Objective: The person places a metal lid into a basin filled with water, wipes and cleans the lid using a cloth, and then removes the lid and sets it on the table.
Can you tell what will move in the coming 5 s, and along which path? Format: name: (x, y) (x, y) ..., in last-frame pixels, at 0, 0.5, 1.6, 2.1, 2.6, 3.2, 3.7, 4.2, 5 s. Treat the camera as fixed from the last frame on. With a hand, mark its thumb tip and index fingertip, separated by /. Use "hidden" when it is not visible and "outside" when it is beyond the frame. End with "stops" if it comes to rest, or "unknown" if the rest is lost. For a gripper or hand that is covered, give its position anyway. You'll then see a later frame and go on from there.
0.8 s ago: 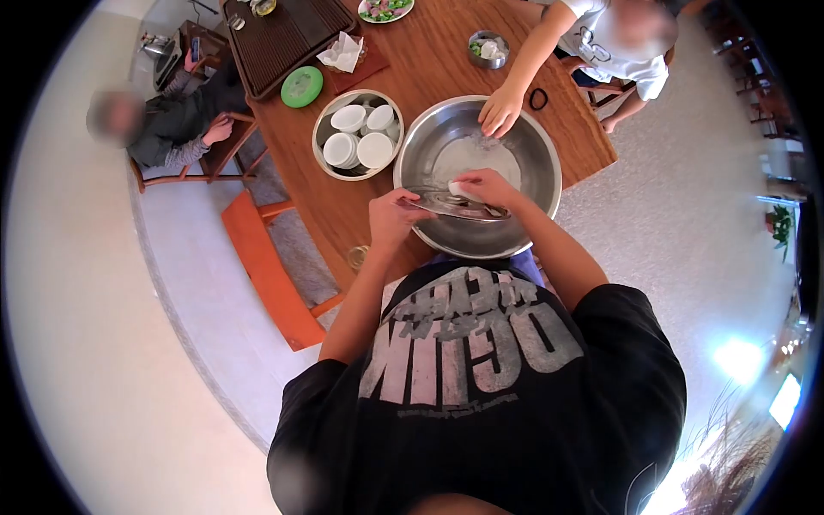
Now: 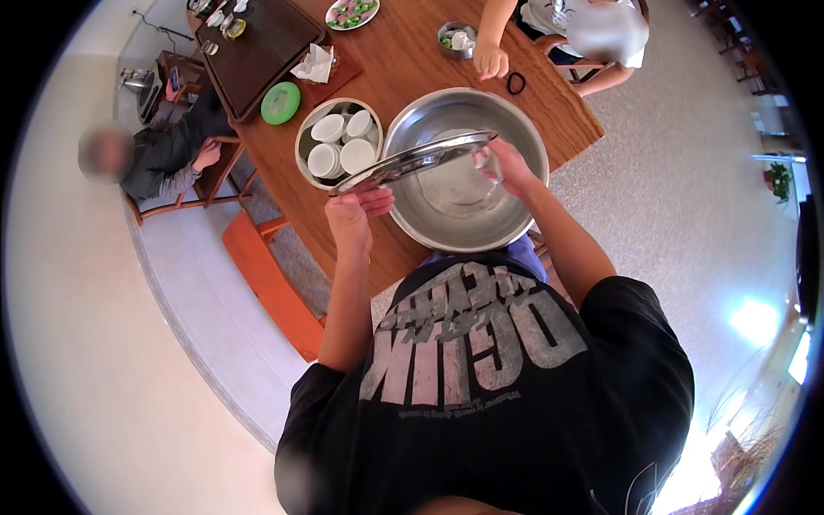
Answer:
round metal lid: (415, 161) (419, 158) (403, 140) (466, 175) (469, 190) (467, 181) (457, 186) (363, 154) (343, 143)
small white cloth: (487, 162) hidden (490, 158) (499, 163) (503, 152) (499, 144) (494, 130) (507, 151) (511, 151)
left hand: (345, 183)/(371, 180) (339, 190)/(374, 173) (337, 187)/(393, 176) (406, 190)/(410, 180) (418, 192)/(418, 176) (417, 190)/(419, 174) (442, 203)/(441, 189) (355, 163)/(350, 160) (337, 150)/(330, 144)
right hand: (486, 139)/(482, 153) (467, 159)/(463, 154) (492, 130)/(481, 143) (492, 145)/(487, 148) (499, 151)/(495, 149) (496, 147)/(492, 145) (484, 139)/(480, 129) (507, 133)/(500, 131) (503, 142)/(504, 135)

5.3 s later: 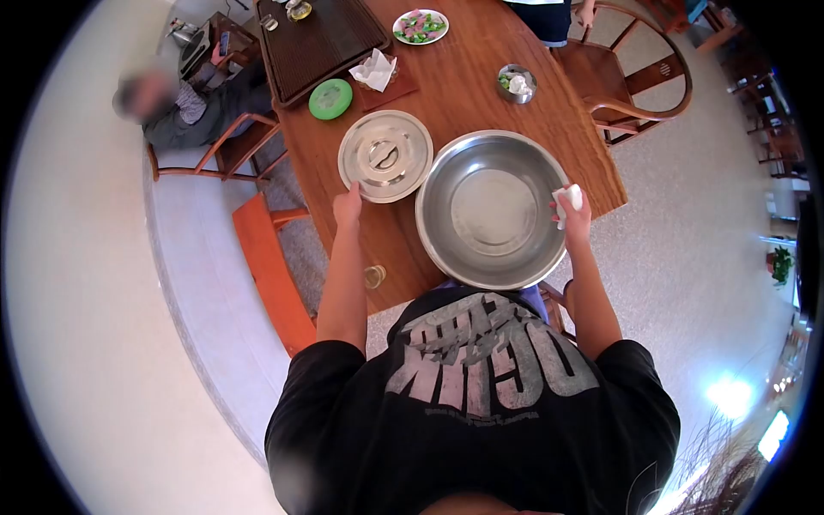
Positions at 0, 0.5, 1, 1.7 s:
round metal lid: (385, 156) (368, 150) stops
small metal pot of white cups: (385, 160) (367, 155) stops
left hand: (359, 187)/(355, 194) (336, 167)/(338, 178) (395, 214)/(390, 222) (426, 201)/(422, 211)
right hand: (560, 195)/(564, 186) (554, 204)/(559, 195) (581, 192)/(578, 191) (574, 189)/(572, 194)

